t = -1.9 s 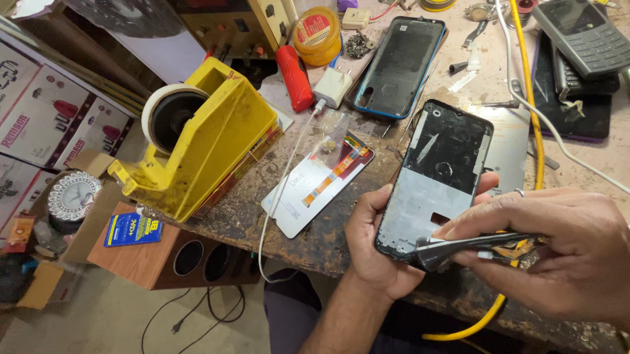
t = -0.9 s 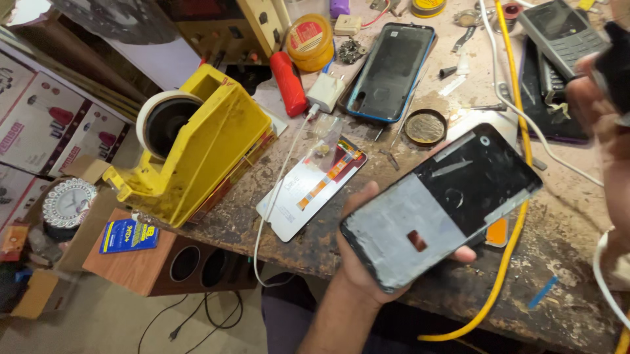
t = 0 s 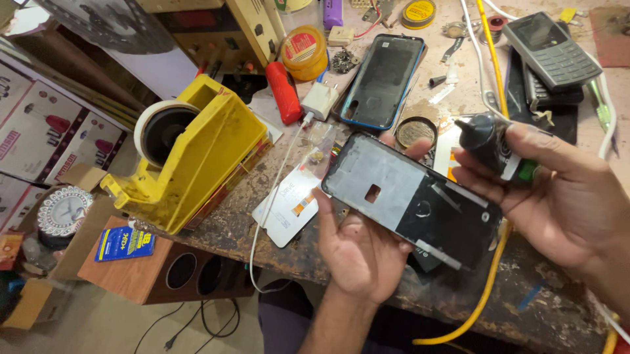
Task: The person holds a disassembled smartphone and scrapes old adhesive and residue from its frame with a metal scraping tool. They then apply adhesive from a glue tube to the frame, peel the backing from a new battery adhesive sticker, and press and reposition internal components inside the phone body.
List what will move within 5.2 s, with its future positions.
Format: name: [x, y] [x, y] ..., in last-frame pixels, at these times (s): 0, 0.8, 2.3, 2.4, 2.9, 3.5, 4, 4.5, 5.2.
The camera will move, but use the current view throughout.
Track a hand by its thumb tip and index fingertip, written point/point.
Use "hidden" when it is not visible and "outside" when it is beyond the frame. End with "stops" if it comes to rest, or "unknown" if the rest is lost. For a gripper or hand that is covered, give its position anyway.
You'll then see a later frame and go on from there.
black and silver phone frame: [412, 202] [448, 229] [447, 232] [448, 233] [446, 233] stops
black glue tube: [497, 148] [477, 184] [468, 192] [467, 194] [464, 197] [462, 195] [457, 202] [451, 211] [458, 200]
left hand: [303, 188]/[384, 139] [326, 205]/[397, 156] [321, 209]/[401, 157] stops
right hand: [525, 124]/[489, 124] [466, 194]/[475, 166] [452, 194]/[466, 172] [451, 198]/[463, 176] [449, 202]/[463, 181] [446, 199]/[459, 176] [443, 207]/[455, 186] [438, 218]/[448, 194] [442, 204]/[453, 184]

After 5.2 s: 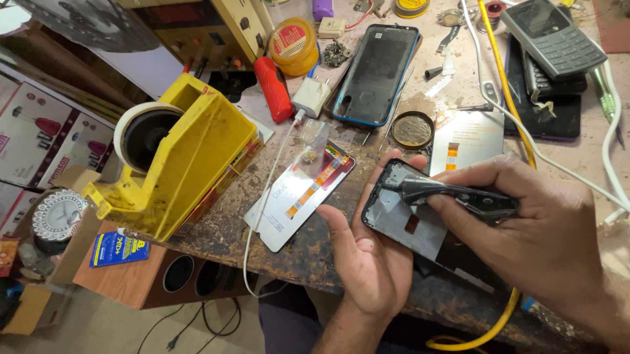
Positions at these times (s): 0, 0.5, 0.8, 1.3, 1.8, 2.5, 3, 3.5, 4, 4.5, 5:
black glue tube: [457, 197] [447, 213] [450, 205] [445, 213] [440, 223] [442, 222] [439, 224] [439, 225] [444, 226] stops
right hand: [440, 200]/[451, 179] [430, 219]/[441, 193] [437, 212]/[447, 187] [432, 222]/[440, 195] [424, 229]/[435, 204] [426, 229]/[436, 203] [424, 232]/[435, 206] [423, 233]/[434, 207] [429, 234]/[438, 207] [426, 237]/[436, 208] [431, 239]/[438, 208]

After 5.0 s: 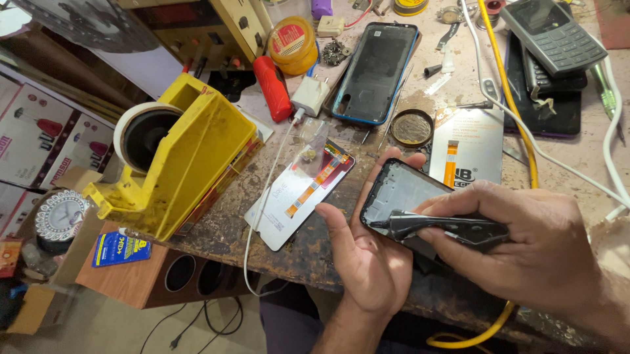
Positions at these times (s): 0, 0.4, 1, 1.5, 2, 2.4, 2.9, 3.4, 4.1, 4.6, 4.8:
black and silver phone frame: [440, 232] [440, 231] [444, 213] [444, 213] [443, 218] [411, 212] [414, 211] [419, 209] stops
black glue tube: [445, 226] [447, 227] [507, 141] [544, 95] [534, 98] [484, 160] [457, 249] [458, 257] [465, 269] stops
left hand: [312, 205]/[391, 153] [311, 206]/[390, 152] [395, 262]/[384, 154] [433, 253]/[377, 157] [430, 249]/[404, 148] [363, 193]/[433, 182] [371, 203]/[417, 195] [374, 199]/[421, 194] [374, 204]/[425, 180] [375, 199]/[434, 200] [374, 202]/[433, 195]
right hand: [431, 237]/[438, 207] [434, 238]/[441, 208] [511, 131]/[506, 127] [565, 78]/[534, 79] [553, 81]/[521, 84] [466, 170]/[482, 150] [444, 263]/[439, 238] [439, 266]/[436, 242] [464, 284]/[449, 257] [464, 279]/[448, 252] [460, 280]/[444, 250]

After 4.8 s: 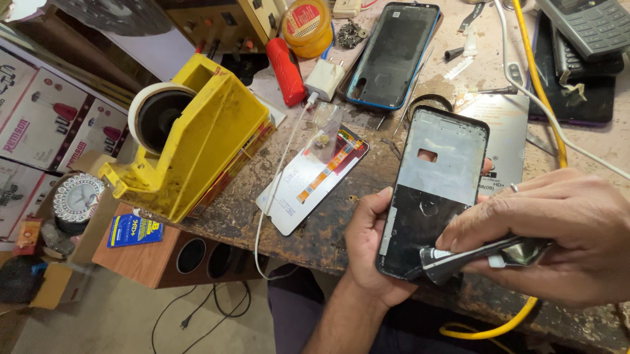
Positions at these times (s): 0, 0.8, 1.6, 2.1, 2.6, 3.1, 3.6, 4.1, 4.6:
black glue tube: [480, 257] [476, 254] [469, 253] [467, 253] [465, 250] [462, 249] [467, 252] [475, 251] [471, 241]
left hand: [385, 191]/[447, 185] [385, 189]/[433, 190] [386, 190]/[441, 186] stops
right hand: [473, 270]/[457, 240] [471, 268]/[452, 233] [469, 269]/[452, 241] [463, 269]/[450, 240] [459, 267]/[447, 236] [455, 266]/[445, 235] [460, 268]/[448, 239] [471, 270]/[454, 240] [464, 258]/[453, 230]

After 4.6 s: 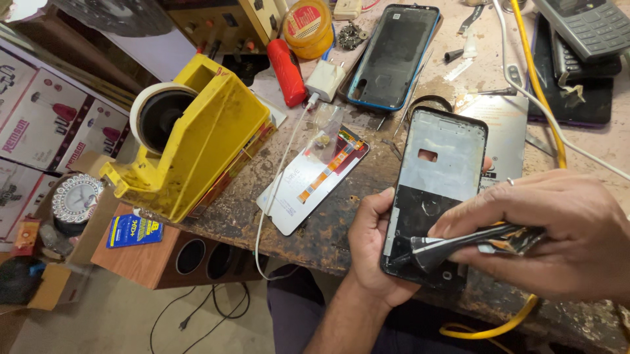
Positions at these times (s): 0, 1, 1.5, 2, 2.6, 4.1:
black glue tube: [471, 242] [466, 244] [464, 245] [467, 234] [469, 230] [471, 219]
right hand: [464, 258]/[453, 231] [452, 257]/[450, 231] [450, 258]/[447, 233] [449, 248]/[449, 221] [457, 244]/[452, 215] [457, 233]/[455, 204]

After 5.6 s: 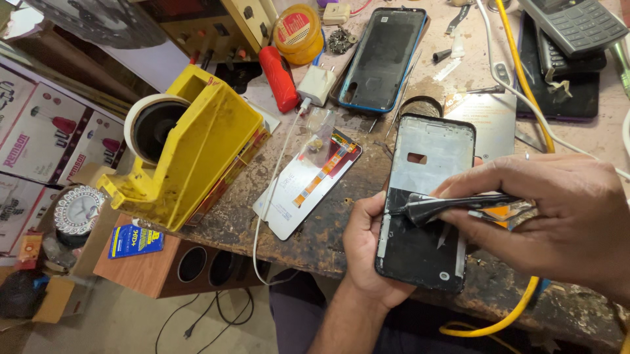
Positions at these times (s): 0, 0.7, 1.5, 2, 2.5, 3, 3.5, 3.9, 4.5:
black glue tube: [465, 205] [465, 207] [464, 198] [459, 212] [462, 196] [464, 184] [467, 179] [460, 195] [466, 179]
left hand: [378, 194]/[426, 186] [378, 193]/[426, 184] [377, 194]/[425, 189] [374, 195]/[419, 183] [374, 193]/[433, 184] [378, 193]/[445, 182] [379, 195]/[444, 188] stops
right hand: [452, 219]/[451, 191] [448, 220]/[447, 190] [451, 211]/[454, 180] [447, 224]/[446, 194] [449, 208]/[454, 178] [452, 196]/[457, 167] [453, 195]/[454, 166] [449, 211]/[448, 183] [455, 192]/[458, 161]

